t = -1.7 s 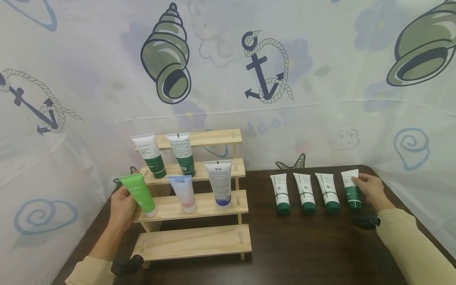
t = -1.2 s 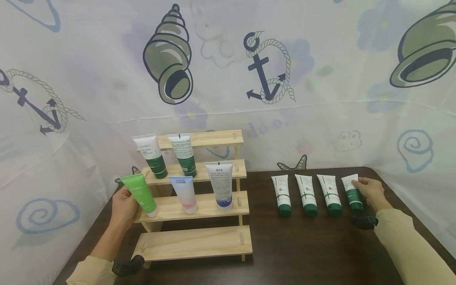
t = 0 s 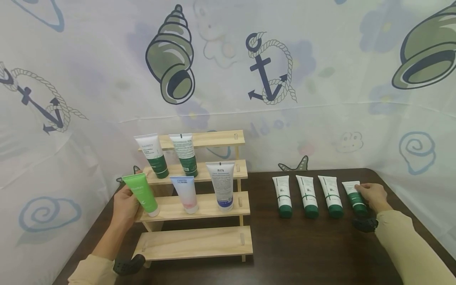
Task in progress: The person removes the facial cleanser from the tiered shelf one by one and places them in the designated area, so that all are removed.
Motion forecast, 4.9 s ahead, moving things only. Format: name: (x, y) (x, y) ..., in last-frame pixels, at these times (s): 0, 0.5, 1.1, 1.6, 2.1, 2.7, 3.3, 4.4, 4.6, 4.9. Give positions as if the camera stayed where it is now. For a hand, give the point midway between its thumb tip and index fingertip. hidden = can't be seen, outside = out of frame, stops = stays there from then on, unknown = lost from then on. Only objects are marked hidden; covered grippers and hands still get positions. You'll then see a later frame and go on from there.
right hand: (354, 188) (361, 182) (322, 145) (255, 132) (212, 132) (193, 138) (194, 135) (180, 141) (181, 141) (185, 137)

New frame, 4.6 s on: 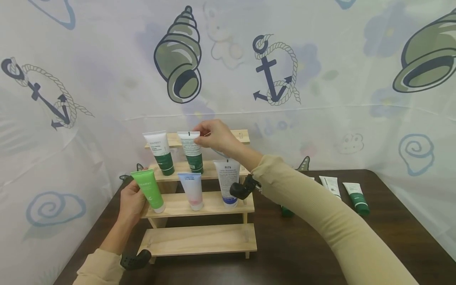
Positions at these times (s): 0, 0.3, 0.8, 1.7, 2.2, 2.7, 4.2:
white and green cleanser tube with barcode: (192, 153) (196, 150) (237, 128) (295, 205) (293, 231) (293, 242) (294, 246)
right hand: (188, 139) (192, 135) (238, 116) (294, 185) (289, 210) (287, 220) (288, 224)

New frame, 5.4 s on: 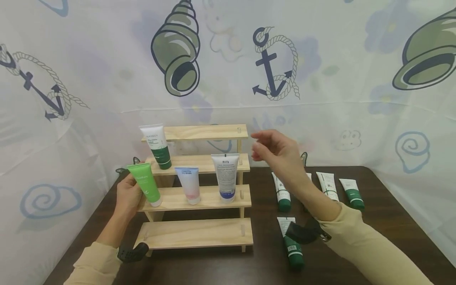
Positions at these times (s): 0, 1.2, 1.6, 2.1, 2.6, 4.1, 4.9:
white and green cleanser tube with logo: (157, 146) (157, 146) (157, 146) (158, 147) (158, 147) (176, 143) (225, 160)
right hand: (247, 142) (161, 133) (158, 133) (153, 133) (153, 135) (178, 130) (229, 145)

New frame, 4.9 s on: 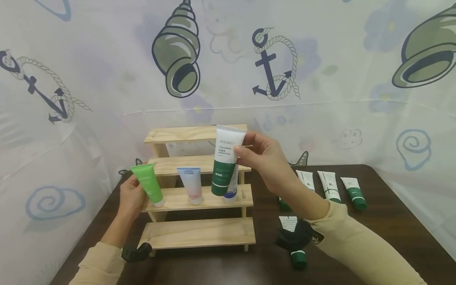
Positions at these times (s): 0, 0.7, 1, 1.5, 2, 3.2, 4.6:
white and green cleanser tube with logo: (226, 160) (297, 164) (313, 185) (321, 222) (321, 233) stops
right hand: (229, 145) (295, 155) (311, 172) (317, 208) (315, 217) (314, 219) (289, 183)

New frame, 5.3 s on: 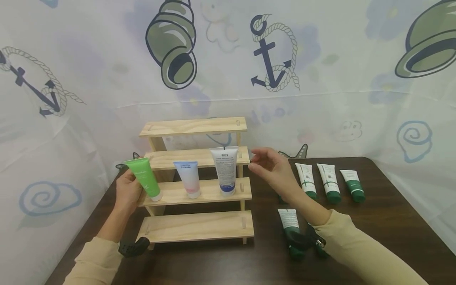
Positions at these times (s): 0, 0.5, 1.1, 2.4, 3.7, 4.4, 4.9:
large white cleanser tube with blue band: (226, 169) (226, 169) (226, 170) (259, 174) (330, 187) (349, 218) (351, 229)
right hand: (245, 159) (231, 159) (223, 161) (259, 158) (327, 170) (343, 200) (343, 211)

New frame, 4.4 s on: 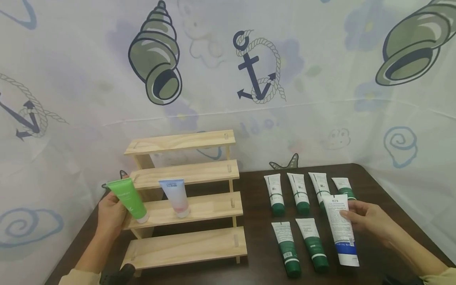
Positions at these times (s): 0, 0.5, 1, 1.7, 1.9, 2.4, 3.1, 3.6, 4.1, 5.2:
large white cleanser tube with blue band: (341, 230) (343, 241) (343, 243) (343, 244) (343, 245) (344, 245) (330, 240) stops
right hand: (335, 209) (336, 221) (335, 222) (333, 222) (334, 222) (336, 223) (301, 194) (235, 182) (193, 185) (174, 187)

